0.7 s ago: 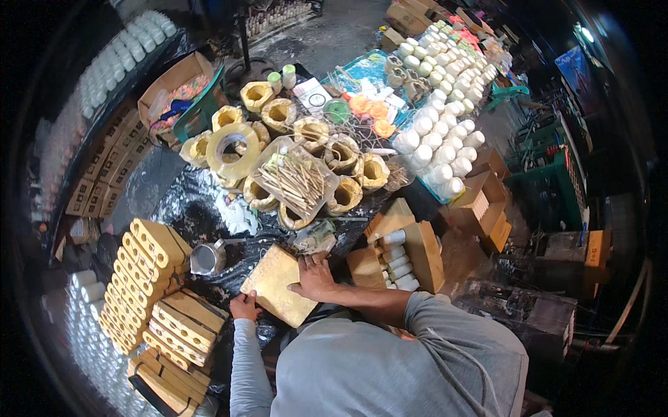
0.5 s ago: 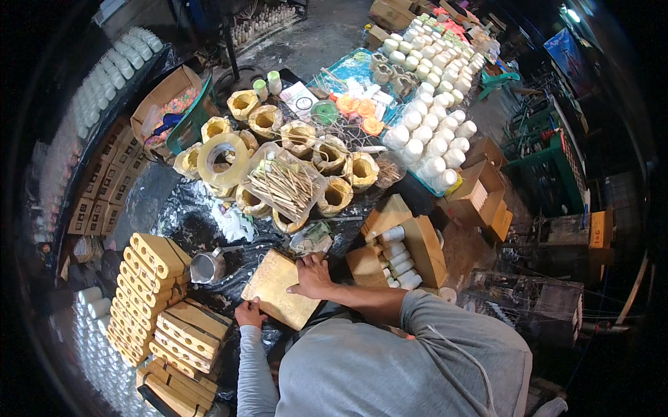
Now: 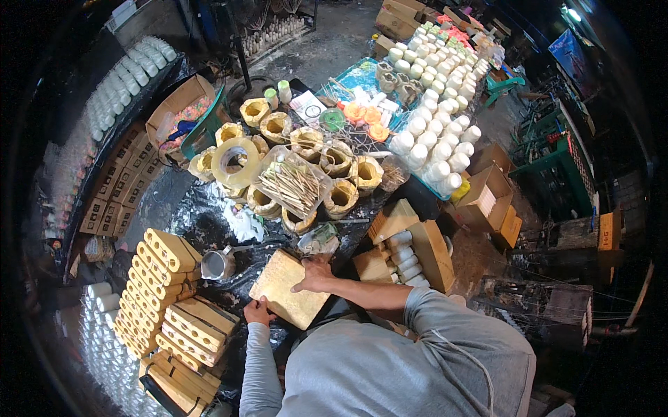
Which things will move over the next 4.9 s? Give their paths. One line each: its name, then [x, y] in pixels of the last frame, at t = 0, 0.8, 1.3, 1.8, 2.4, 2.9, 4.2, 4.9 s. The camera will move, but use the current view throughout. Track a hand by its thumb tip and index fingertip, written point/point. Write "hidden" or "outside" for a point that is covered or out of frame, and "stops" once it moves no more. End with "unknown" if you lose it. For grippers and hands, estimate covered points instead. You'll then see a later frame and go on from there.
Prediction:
yellow rectangular candle mold: [289, 289] [291, 298] [280, 321] [266, 326] [276, 338] [268, 343] [273, 312] [276, 316]
black rubber strap: hidden hidden hidden hidden hidden [284, 267] [300, 269] [293, 278]
left hand: [263, 296]/[266, 302] [264, 308]/[253, 298] [278, 329]/[255, 324] [278, 336]/[254, 328] [279, 352]/[258, 340] [273, 360]/[251, 350] [282, 315]/[266, 298] [287, 313]/[273, 303]
right hand: [293, 291]/[306, 263] [303, 286]/[293, 273] [291, 305]/[277, 294] [277, 333]/[253, 313] [284, 268]/[282, 255] [277, 273]/[280, 271] [304, 273]/[294, 264] [290, 284]/[296, 276]

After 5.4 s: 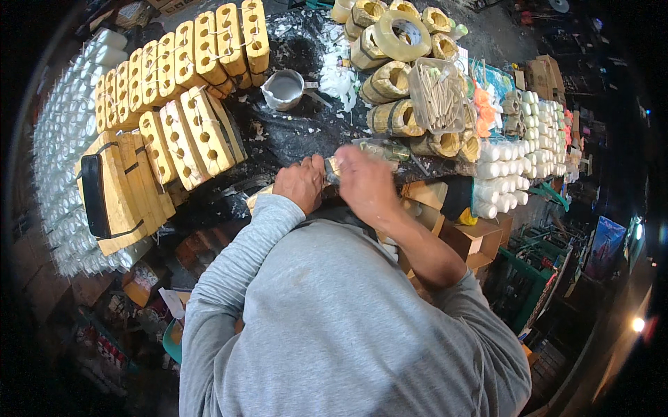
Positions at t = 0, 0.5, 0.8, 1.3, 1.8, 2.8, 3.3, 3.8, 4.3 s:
left hand: [317, 179]/[313, 170] [320, 185]/[311, 167] [322, 188]/[311, 166] [317, 187]/[312, 167] [317, 179]/[311, 169] [326, 184]/[319, 178] [322, 187]/[318, 174] [327, 195]/[315, 166] [315, 195]/[305, 164]
right hand: [339, 159]/[345, 153] [352, 176]/[347, 166] [348, 176]/[342, 170] [325, 186]/[339, 167] [330, 181]/[338, 173] [334, 187]/[346, 171] [344, 183]/[346, 174] [337, 195]/[345, 173] [328, 202]/[331, 169]

